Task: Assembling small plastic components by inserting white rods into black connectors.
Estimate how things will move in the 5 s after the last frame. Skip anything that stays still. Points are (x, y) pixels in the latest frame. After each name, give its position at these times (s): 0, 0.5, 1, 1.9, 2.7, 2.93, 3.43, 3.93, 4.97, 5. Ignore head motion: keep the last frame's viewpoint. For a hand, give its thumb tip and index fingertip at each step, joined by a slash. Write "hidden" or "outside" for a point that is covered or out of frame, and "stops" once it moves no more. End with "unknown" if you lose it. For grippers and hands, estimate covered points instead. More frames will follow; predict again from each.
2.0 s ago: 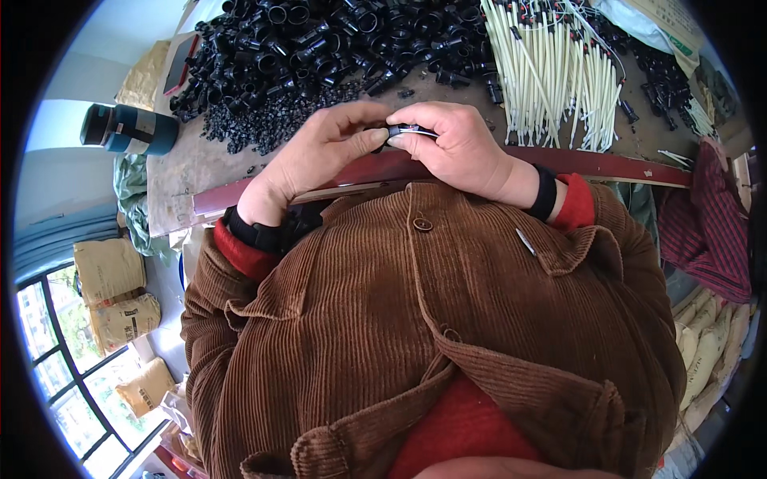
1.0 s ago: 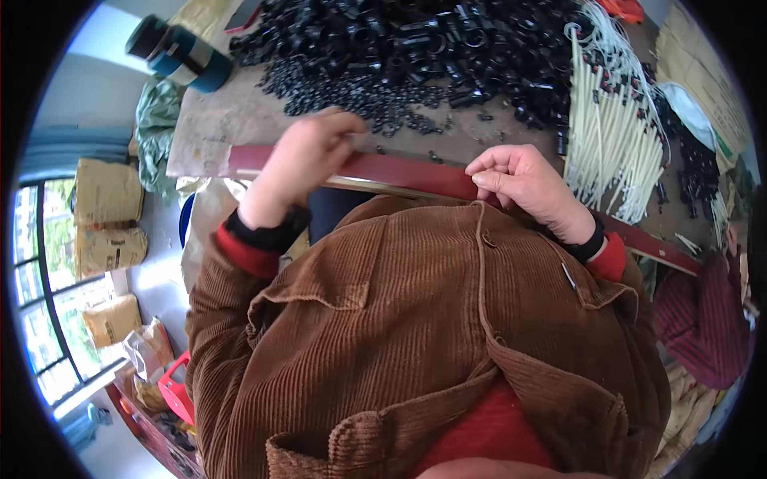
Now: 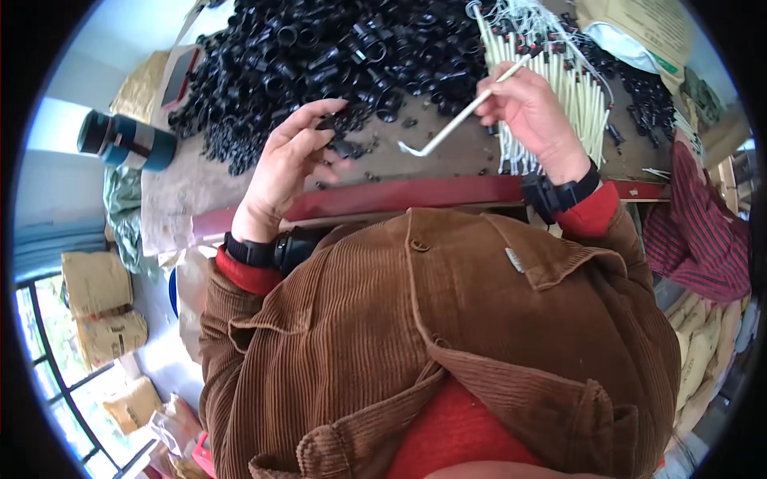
black plastic connector: (342, 145) (349, 156) (350, 144) (371, 142) (363, 182) (362, 177) (363, 174) (364, 166) (380, 171) (380, 172)
white rod with cord: (467, 111) (435, 110) (385, 130) (398, 128) (387, 175) (385, 172) (384, 171) (384, 160) (387, 168) (387, 170)
left hand: (325, 125)/(340, 116) (334, 153)/(338, 147) (357, 158)/(365, 130) (373, 151)/(384, 144) (370, 200)/(377, 180) (364, 192)/(370, 172) (365, 189)/(366, 171) (365, 179)/(366, 163) (367, 177)/(371, 166) (368, 179)/(370, 170)
right hand: (491, 85)/(488, 89) (449, 103)/(445, 100) (436, 86)/(427, 81) (430, 101)/(421, 110) (403, 166)/(402, 165) (403, 170)/(401, 170) (397, 168)/(397, 169) (389, 161)/(386, 159) (389, 178)/(369, 115) (389, 179)/(369, 117)

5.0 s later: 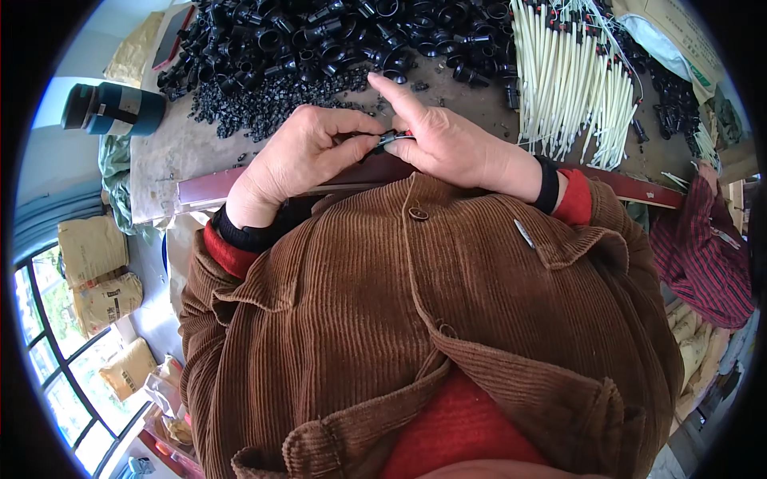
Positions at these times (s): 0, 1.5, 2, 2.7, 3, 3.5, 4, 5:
black plastic connector: (382, 141) (401, 136) (405, 147) (450, 140) (445, 146) (424, 149) (415, 155) (424, 149)
white rod with cord: (391, 139) (398, 134) (396, 138) (394, 169) (391, 172) (377, 178) (375, 179) (394, 167)
left hand: (368, 148)/(371, 138) (385, 140)/(389, 125) (386, 136)/(381, 136) (418, 93)/(414, 83) (417, 102)/(418, 89) (402, 113)/(412, 97) (410, 113)/(414, 88) (418, 122)/(407, 123)
right hand: (392, 149)/(374, 79) (407, 146)/(396, 77) (413, 155)/(394, 101) (459, 114)/(454, 120) (446, 117)/(445, 123) (427, 121)/(424, 123) (420, 126)/(412, 125) (428, 123)/(425, 120)

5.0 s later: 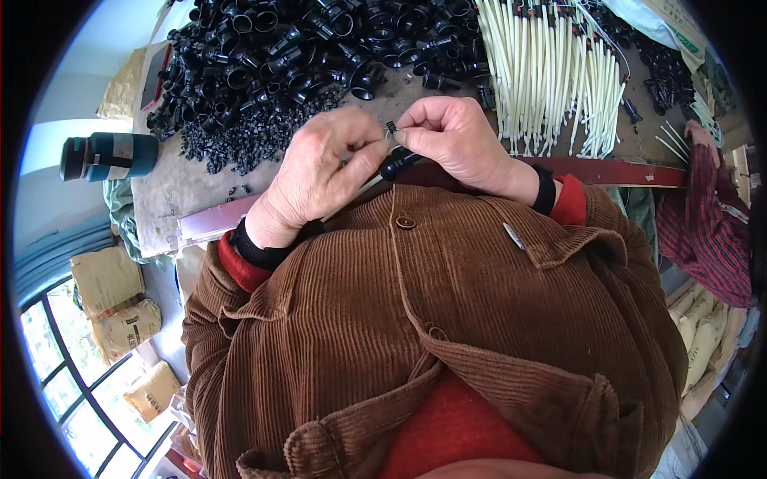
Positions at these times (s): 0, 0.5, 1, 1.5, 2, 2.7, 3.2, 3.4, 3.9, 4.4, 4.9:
black plastic connector: (398, 163) (387, 162) (347, 155) (308, 151) (283, 194) (279, 200) (284, 211) (285, 212) (273, 211) (282, 216) (280, 215)
white rod with cord: (368, 186) (347, 197) (428, 121) (323, 128) (295, 170) (273, 203) (277, 214) (278, 216) (267, 216) (277, 220) (272, 221)
tiny black plastic clip: (391, 127) (412, 138) (430, 127) hidden hidden hidden hidden hidden hidden hidden hidden
left hand: (384, 139)/(375, 141) (374, 161)/(361, 168) (417, 138)/(408, 142) (309, 135)/(325, 126) (267, 169)/(291, 158) (268, 211)/(260, 206) (271, 223)/(265, 221) (273, 226)/(269, 223) (263, 226)/(257, 219) (273, 230)/(272, 223) (266, 218)/(254, 210)
right hand: (399, 136)/(396, 133) (430, 149)/(433, 146) (430, 62)/(435, 89) (413, 108)/(418, 126) (320, 186)/(298, 147) (278, 214)/(270, 195) (286, 224)/(281, 210) (285, 225)/(281, 211) (276, 225)/(269, 207) (283, 227)/(275, 213) (284, 225)/(276, 213)

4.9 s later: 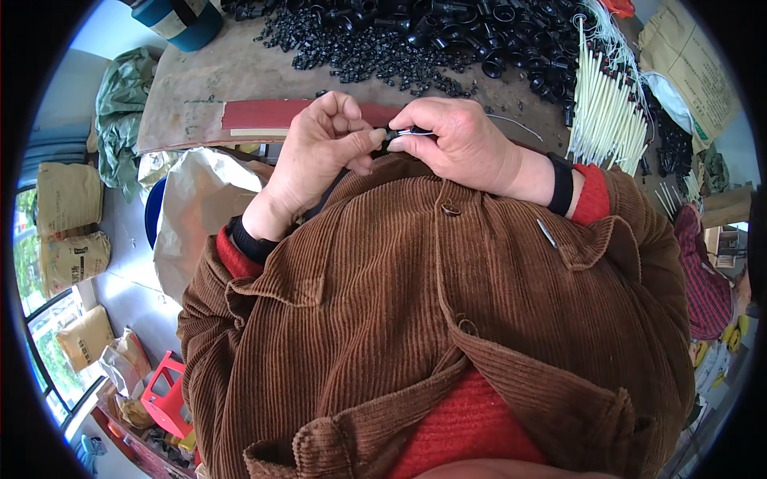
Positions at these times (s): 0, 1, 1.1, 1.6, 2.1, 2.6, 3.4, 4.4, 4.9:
black plastic connector: (398, 133) (346, 158) (228, 157) hidden hidden hidden hidden hidden hidden
white rod with cord: (383, 135) (339, 158) (237, 156) hidden hidden hidden hidden hidden hidden
black plastic connector: hidden hidden hidden hidden (490, 76) (470, 71) (477, 90) (520, 39) (514, 53)
white rod with cord: hidden hidden hidden hidden hidden hidden (552, 82) (524, 43) (458, 60)
left hand: (377, 130)/(361, 117) (330, 173)/(327, 155) (238, 180)/(232, 165) (350, 96)/(335, 93) (491, 75)/(483, 61) (477, 80)/(467, 67) (479, 105)/(485, 84) (518, 48)/(528, 29) (599, 136)/(597, 111)
right hand: (397, 145)/(397, 128) (411, 163)/(403, 147) (433, 161)/(426, 147) (502, 140)/(505, 132) (553, 119)/(552, 124) (600, 100)/(603, 109) (575, 78)/(571, 77) (565, 17)/(537, 21) outside

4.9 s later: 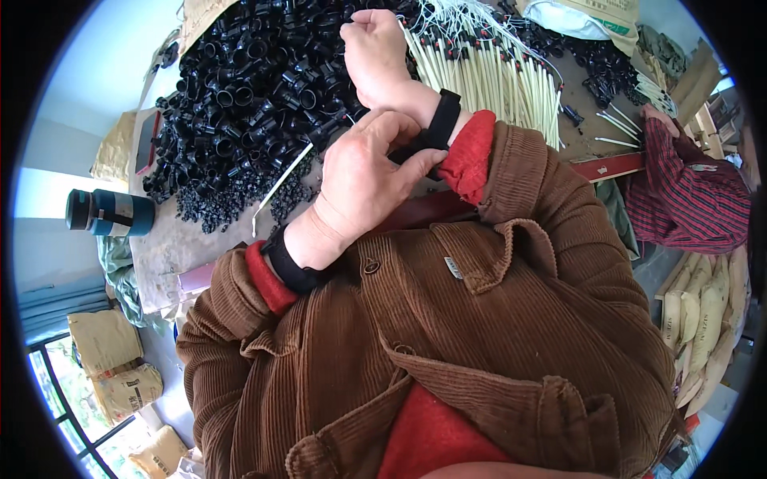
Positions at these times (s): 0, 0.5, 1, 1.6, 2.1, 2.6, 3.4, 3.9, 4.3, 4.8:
left hand: (432, 156)/(415, 133) (437, 177)/(433, 171) (416, 191)/(416, 183) (422, 209)/(427, 206) (438, 202)/(442, 190) (416, 202)/(422, 181) (289, 200)/(289, 196) (418, 158)/(426, 144) (408, 170)/(416, 162) (430, 184)/(428, 178)
right hand: (342, 27)/(352, 19) (330, 51)/(339, 38) (307, 81)/(305, 87) (334, 117)/(342, 115) (320, 103)/(323, 102) (337, 109)/(346, 109) (427, 52)/(430, 61) (364, 20)/(359, 37) (322, 96)/(343, 103) (360, 59)/(356, 74)

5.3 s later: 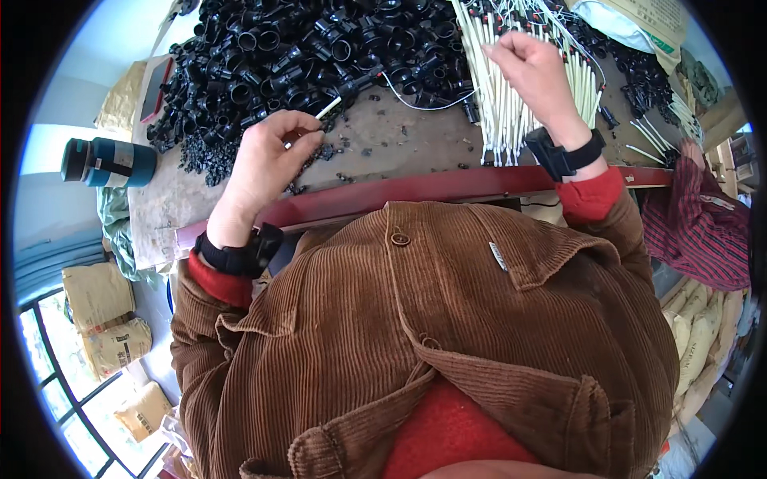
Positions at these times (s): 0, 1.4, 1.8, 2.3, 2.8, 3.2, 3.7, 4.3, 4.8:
left hand: (326, 136)/(321, 119) (485, 154)/(480, 147) (452, 148)/(463, 139) (492, 177)/(505, 160) (476, 151)/(489, 154) (437, 119)/(450, 114) (471, 131)/(477, 115) (489, 132)/(484, 133) (342, 100)/(330, 80)
right hand: (482, 50)/(488, 60) (380, 42)/(384, 41) (327, 86)/(345, 86) (300, 282)/(336, 288) (285, 233)/(303, 222) outside/(430, 6) outside outside/(413, 12) (486, 87)/(495, 96)

